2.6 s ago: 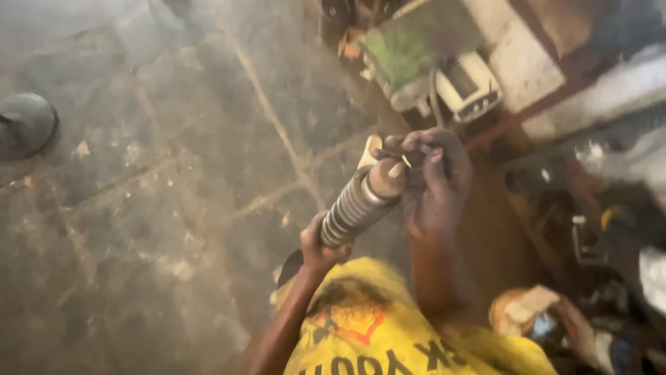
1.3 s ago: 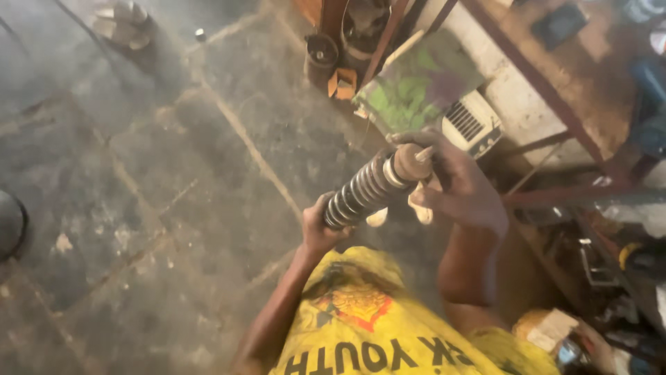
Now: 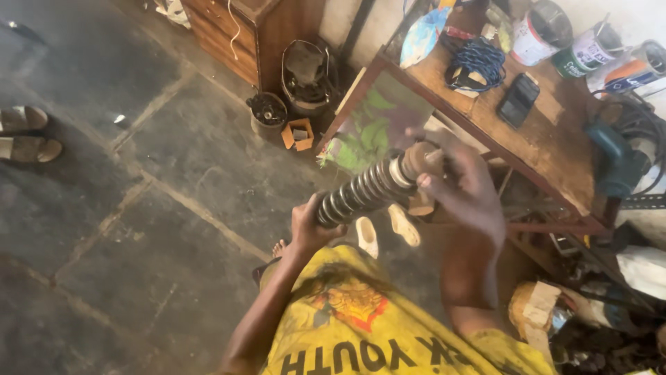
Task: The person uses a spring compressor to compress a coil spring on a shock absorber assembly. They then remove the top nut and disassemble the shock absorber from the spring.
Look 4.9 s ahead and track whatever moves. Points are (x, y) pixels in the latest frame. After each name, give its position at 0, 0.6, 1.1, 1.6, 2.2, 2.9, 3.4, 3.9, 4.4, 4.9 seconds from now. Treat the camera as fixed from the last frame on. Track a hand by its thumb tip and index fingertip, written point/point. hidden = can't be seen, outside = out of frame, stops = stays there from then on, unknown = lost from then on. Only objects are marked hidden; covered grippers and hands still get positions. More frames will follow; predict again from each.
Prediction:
shock absorber with coil spring: (362, 194) (377, 161) (405, 127) (435, 112) (434, 123) (432, 121) (424, 122) (458, 112) (452, 117) (456, 112)
dark round rubber bushing: (423, 159) (475, 111) (515, 120) hidden hidden (537, 124) stops
shiny metal sleeve nut: hidden (434, 133) (450, 104) (472, 93) (478, 104) (431, 68) (423, 62) (448, 59) (478, 55) (473, 68)
rusty metal washer: hidden (425, 136) (443, 108) (464, 95) (469, 106) (429, 77) (424, 67) (471, 67) (467, 74) (473, 71)
silver metal cap: (401, 172) (411, 143) (431, 115) (452, 103) (458, 113) (427, 87) (424, 78) (467, 77) (464, 85) (469, 82)
left hand: (345, 221)/(330, 193) (363, 187)/(348, 160) (398, 149)/(381, 120) (431, 137)/(416, 109) (430, 143)/(415, 118) (386, 133)/(396, 138) (422, 71)/(430, 80) (468, 72)/(470, 80) (465, 81)/(469, 85) (468, 80)/(474, 81)
right hand: (428, 184)/(418, 143) (514, 79)/(487, 87) (510, 124)/(504, 123) (520, 150)/(515, 155) (523, 143)/(530, 142) (443, 98)/(424, 89) (462, 104)/(451, 103) (466, 67)/(468, 67) (485, 52)/(469, 52) (489, 60)/(473, 60)

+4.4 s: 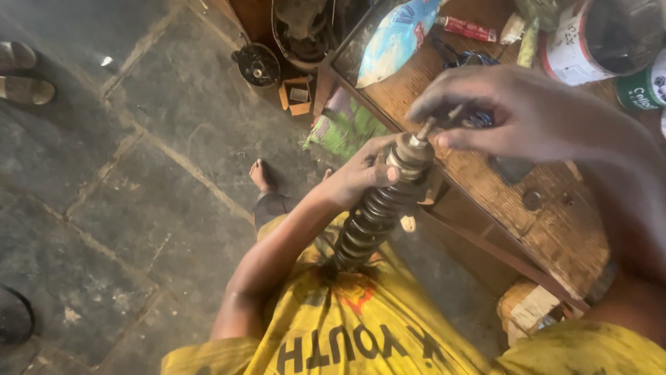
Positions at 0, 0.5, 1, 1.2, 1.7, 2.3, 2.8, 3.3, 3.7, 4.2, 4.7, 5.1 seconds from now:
shock absorber with coil spring: (376, 213) (376, 213) (372, 212) (371, 214) (368, 218) (365, 220) (356, 217) (358, 219) (364, 213) (367, 220) (360, 213) (352, 214)
shiny metal sleeve nut: (418, 142) (422, 145) (414, 140) (414, 141) (413, 145) (407, 145) (385, 138) (380, 145) (392, 133) (400, 141) (387, 131) (377, 128)
rusty metal washer: (414, 149) (417, 152) (412, 148) (412, 150) (410, 150) (400, 154) (381, 150) (377, 156) (389, 145) (393, 153) (383, 143) (373, 142)
silver metal cap: (406, 165) (408, 168) (403, 164) (405, 165) (401, 168) (393, 172) (375, 169) (371, 177) (381, 164) (386, 174) (377, 163) (368, 162)
left hand: (394, 175)/(425, 154) (393, 181)/(428, 156) (391, 181)/(425, 147) (392, 180)/(423, 139) (390, 183)/(423, 147) (377, 190)/(416, 149) (358, 185)/(405, 152) (352, 191)/(396, 161) (364, 176)/(401, 151) (368, 184)/(409, 155) (357, 173)/(398, 145) (347, 175)/(390, 153)
right hand: (425, 144)/(410, 128) (442, 142)/(428, 127) (420, 139)/(412, 123) (427, 144)/(428, 143) (424, 152)/(400, 140) (421, 144)/(416, 113) (404, 128)/(417, 62) (404, 131)/(418, 48) (397, 122)/(407, 51) (397, 143)/(398, 53) (393, 120)/(390, 46) (376, 123)/(362, 79)

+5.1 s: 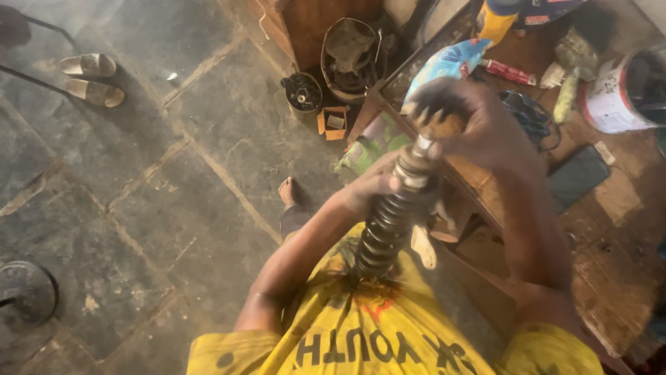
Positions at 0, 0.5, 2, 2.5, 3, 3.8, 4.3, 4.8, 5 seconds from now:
shock absorber with coil spring: (390, 221) (386, 219) (383, 224) (382, 227) (383, 227) (383, 221) (379, 218) stops
shiny metal sleeve nut: (423, 146) (416, 138) (411, 148) (413, 146) (417, 146) (411, 137) (406, 134) stops
rusty metal washer: (418, 157) (411, 152) (406, 159) (407, 161) (411, 158) (404, 151) (401, 147) stops
silver metal cap: (411, 175) (404, 170) (401, 177) (401, 180) (403, 177) (401, 174) (397, 166) stops
left hand: (392, 182)/(432, 170) (386, 180)/(426, 170) (385, 187)/(425, 163) (382, 189)/(419, 177) (387, 190)/(426, 165) (386, 182)/(426, 157) (378, 176)/(420, 158) stops
right hand: (423, 141)/(414, 102) (422, 128)/(421, 91) (420, 153)/(414, 104) (425, 144)/(411, 98) (428, 159)/(427, 113) (414, 150)/(416, 103) (416, 134)/(418, 93) (406, 136)/(413, 97) (402, 139)/(405, 99)

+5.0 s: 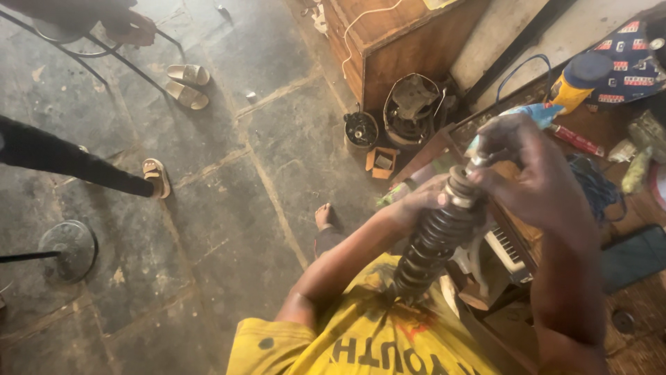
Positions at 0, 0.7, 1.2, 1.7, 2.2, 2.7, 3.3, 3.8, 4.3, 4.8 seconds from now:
shock absorber with coil spring: (432, 242) (428, 249) (427, 253) (427, 254) (427, 254) (426, 253) (435, 256) (432, 248) stops
shiny metal sleeve nut: (477, 165) (472, 170) (472, 178) (470, 179) (476, 178) (467, 179) (489, 181) (476, 174) stops
rusty metal washer: (465, 179) (459, 187) (462, 191) (461, 191) (463, 193) (459, 197) (475, 203) (466, 192) stops
silver metal cap: (459, 195) (453, 202) (455, 207) (455, 208) (456, 208) (451, 213) (464, 216) (457, 208) stops
left hand: (443, 197)/(482, 194) (440, 207)/(478, 198) (437, 212)/(476, 210) (436, 211)/(476, 209) (438, 215)/(482, 208) (430, 214)/(473, 205) (442, 215)/(485, 214) (439, 212)/(483, 205) (440, 213)/(483, 206) (437, 211)/(478, 205)
right hand: (473, 171)/(483, 136) (468, 183)/(476, 169) (480, 178)/(478, 167) (477, 177)/(471, 167) (475, 188)/(477, 159) (468, 186)/(467, 153) (475, 190)/(480, 162) (488, 180)/(495, 142) (491, 178)/(491, 132) (489, 177)/(496, 119)

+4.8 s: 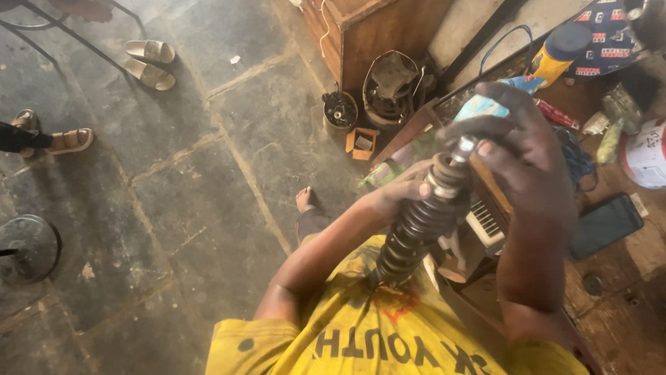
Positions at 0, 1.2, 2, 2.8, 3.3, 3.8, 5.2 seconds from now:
shock absorber with coil spring: (416, 229) (416, 230) (416, 230) (418, 226) (418, 225) (421, 226) (438, 228)
shiny metal sleeve nut: (465, 148) (463, 148) (467, 145) (465, 144) (495, 113) hidden hidden
rusty metal washer: (452, 169) (451, 169) (452, 168) (453, 164) (455, 164) (470, 156) hidden
grey stepped rubber bushing: hidden hidden hidden hidden hidden (454, 174) (472, 183)
silver metal cap: (442, 186) (442, 186) (443, 184) (445, 180) (447, 181) (450, 184) (465, 195)
left hand: (425, 188)/(463, 180) (425, 190)/(465, 179) (425, 188)/(466, 182) (426, 184)/(464, 181) (428, 183)/(462, 178) (433, 185)/(471, 183) (450, 191)/(479, 202)
right hand: (477, 150)/(484, 89) (469, 154)/(481, 106) (477, 150)/(483, 130) (483, 150)/(474, 110) (494, 130)/(489, 106) (468, 174)/(458, 153) outside/(621, 188)

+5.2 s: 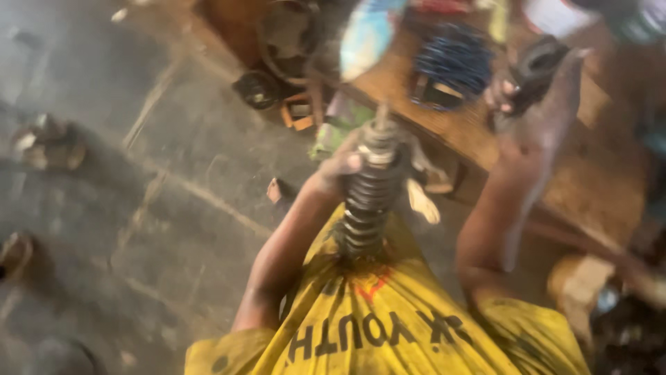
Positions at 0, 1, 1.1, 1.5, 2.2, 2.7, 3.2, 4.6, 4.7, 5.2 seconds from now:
shock absorber with coil spring: (368, 198) (401, 204) (400, 203) (396, 215) (373, 220) (364, 221) (382, 231) (385, 224) (384, 222) (378, 222)
grey stepped rubber bushing: (381, 135) (432, 146) (430, 145) (441, 162) (339, 178) (565, 93) (581, 154) (581, 154) (581, 154) hidden
silver metal cap: (378, 152) (409, 163) (408, 161) (423, 175) (397, 168) (376, 179) (401, 195) (416, 144) (451, 102) hidden
left hand: (358, 161)/(399, 148) (388, 168)/(433, 161) (386, 171)/(431, 163) (401, 188)/(440, 151) (376, 193)/(424, 142) (351, 203)/(401, 167) (372, 224)/(411, 162) (386, 211)/(418, 147) (385, 210)/(416, 154) (368, 207)/(405, 168)
right hand: (575, 62)/(528, 60) (595, 179)/(615, 174) (596, 170)/(615, 164) (481, 165)/(460, 130) (420, 158)/(391, 113) (598, 104)/(592, 83) (622, 163)/(643, 159) (447, 156)/(414, 98) (473, 124)/(435, 68) (625, 131)/(632, 126)

